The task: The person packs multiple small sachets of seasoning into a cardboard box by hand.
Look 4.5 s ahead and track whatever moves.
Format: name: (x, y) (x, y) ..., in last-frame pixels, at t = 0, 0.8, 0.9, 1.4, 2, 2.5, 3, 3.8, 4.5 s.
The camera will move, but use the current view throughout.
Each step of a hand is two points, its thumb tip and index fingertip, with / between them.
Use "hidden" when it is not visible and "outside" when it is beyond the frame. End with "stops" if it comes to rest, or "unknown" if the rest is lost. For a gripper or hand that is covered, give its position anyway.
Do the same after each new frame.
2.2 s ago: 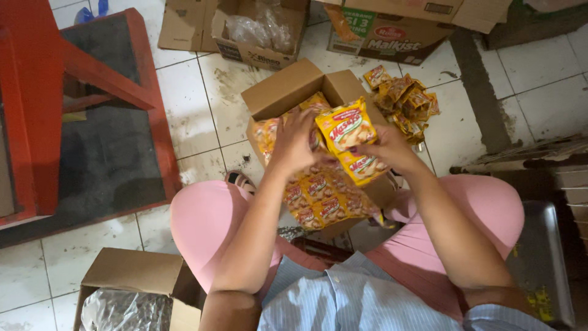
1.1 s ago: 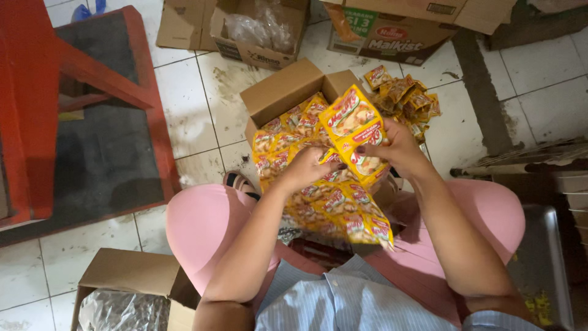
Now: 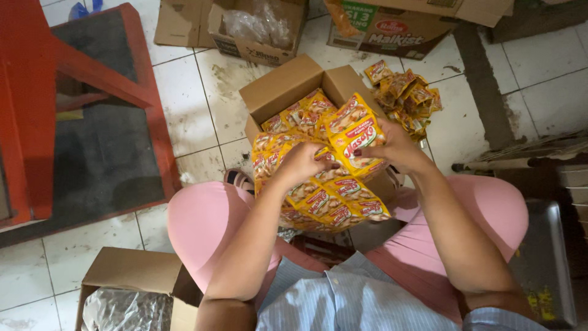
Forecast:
large sheet of yellow seasoning sachets: (317, 188) (316, 174) (316, 174) (320, 169) (300, 155) (308, 140) (323, 160) (340, 171) (342, 183)
narrow strip of yellow seasoning sachets: (360, 147) (517, 71) (515, 64) (389, 100) stops
left hand: (335, 163)/(331, 154) (319, 155)/(316, 149) (319, 155)/(317, 148) (317, 147)/(319, 139) (331, 176)/(336, 165) (368, 219)/(374, 188) (334, 171)/(306, 129) (354, 171)/(334, 126) (329, 157)/(329, 140)
right hand: (357, 154)/(355, 127) (568, 41)/outside (543, 43)/outside (377, 125)/(387, 151) (369, 103)/(362, 103) (378, 25)/(379, 17) (394, 98)/(388, 102) (396, 141)/(386, 138) (393, 162)/(381, 159)

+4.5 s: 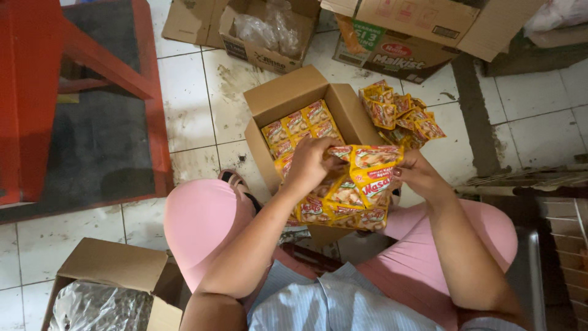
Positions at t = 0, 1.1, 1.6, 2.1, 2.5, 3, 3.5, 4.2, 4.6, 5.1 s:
large sheet of yellow seasoning sachets: (345, 187) (348, 184) (354, 171) (343, 187) (339, 193) (335, 202) (333, 204) (331, 201) (329, 192) (328, 185)
left hand: (335, 160)/(336, 143) (330, 163)/(338, 155) (352, 176)/(341, 152) (344, 168)/(334, 155) (332, 164)/(323, 164) (339, 174)/(332, 168) (342, 190)/(336, 179) (325, 169)/(331, 161) (316, 154)/(318, 146) (315, 152)/(315, 145)
right hand: (395, 170)/(383, 168) (390, 139)/(384, 142) (403, 149)/(397, 142) (401, 171)/(391, 165) (374, 154)/(374, 139) (361, 178)/(366, 166) (359, 190)/(359, 184) (375, 175)/(365, 164) (384, 157)/(382, 136) (368, 147)/(364, 137)

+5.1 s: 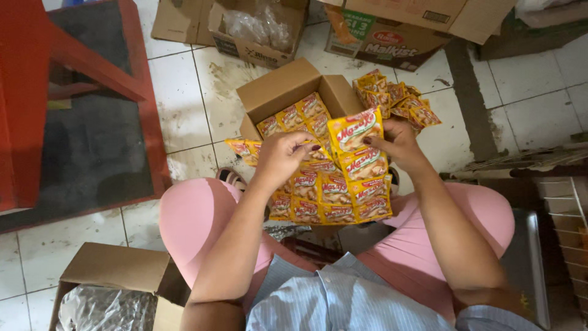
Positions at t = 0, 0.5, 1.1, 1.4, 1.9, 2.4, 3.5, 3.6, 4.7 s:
large sheet of yellow seasoning sachets: (327, 179) (329, 174) (331, 179) (332, 177) (332, 177) (334, 175) (328, 165) (327, 165) (352, 135)
left hand: (312, 147)/(312, 140) (308, 139)/(307, 133) (313, 136)/(303, 124) (315, 138)/(304, 133) (310, 132)/(296, 131) (317, 134)/(301, 111) (303, 135)/(318, 131) (302, 136)/(319, 131) (291, 133)/(298, 121)
right hand: (367, 141)/(362, 130) (357, 164)/(350, 134) (364, 163)/(358, 154) (370, 159)/(363, 149) (367, 155)/(361, 147) (364, 152)/(360, 147) (349, 156)/(341, 139) (347, 155)/(346, 132) (439, 107)/(445, 89)

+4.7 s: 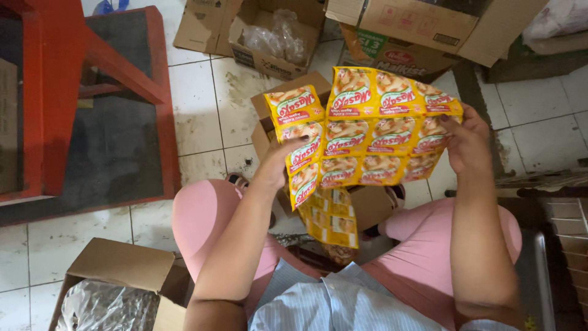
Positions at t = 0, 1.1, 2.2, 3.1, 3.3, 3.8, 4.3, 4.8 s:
large sheet of yellow seasoning sachets: (358, 143) (333, 176) (334, 175) (338, 174) (339, 175) (338, 176) (331, 184) (331, 185)
left hand: (300, 138)/(307, 127) (330, 166)/(328, 164) (331, 168)/(334, 159) (335, 168)/(332, 150) (330, 162)/(333, 148) (330, 158)/(332, 152) (336, 165)/(338, 157) (332, 159)/(335, 154)
right hand: (442, 119)/(448, 102) (340, 180)/(340, 162) (361, 176)/(362, 169) (373, 153)/(372, 145) (380, 152)/(378, 144) (383, 153)/(382, 135) (353, 179)/(356, 159) (346, 172)/(348, 161)

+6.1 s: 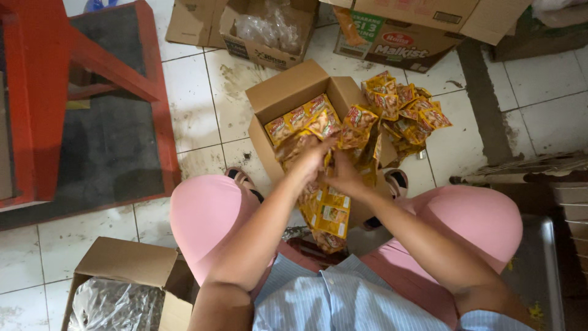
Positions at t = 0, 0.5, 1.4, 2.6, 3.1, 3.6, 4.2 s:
large sheet of yellow seasoning sachets: (331, 175) (340, 176) (349, 181) (332, 178) (335, 174) (342, 169) (341, 173)
left hand: (333, 140)/(330, 141) (336, 154)/(336, 146) (332, 151)/(329, 151) (337, 157)/(339, 152) (329, 142)/(328, 136) (335, 158)/(325, 148) (337, 160)/(321, 155)
right hand: (320, 175)/(328, 150) (358, 142)/(351, 145) (367, 134)/(360, 127) (352, 157)/(351, 152) (358, 145)/(366, 133) (364, 144)/(361, 139) (366, 141)/(362, 135)

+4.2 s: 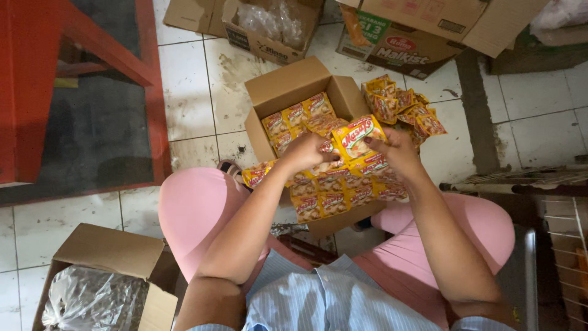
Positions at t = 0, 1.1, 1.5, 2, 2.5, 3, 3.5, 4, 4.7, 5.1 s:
large sheet of yellow seasoning sachets: (340, 172) (330, 164) (338, 171) (347, 171) (361, 174) (350, 180) (359, 175) stops
left hand: (337, 158)/(321, 152) (303, 122)/(296, 113) (298, 111)/(293, 106) (343, 166)/(300, 127) (332, 142)/(334, 126) (324, 168)/(320, 158) (345, 178)/(343, 156) (348, 176)/(344, 159) (347, 175)/(344, 163) (348, 176)/(348, 166)
right hand: (367, 141)/(364, 135) (363, 158)/(357, 143) (365, 153)/(357, 147) (374, 147)/(365, 139) (381, 146)/(373, 136) (380, 153)/(372, 142) (375, 155)/(367, 146) (372, 152)/(365, 143) (368, 151)/(362, 143) (364, 158)/(359, 144)

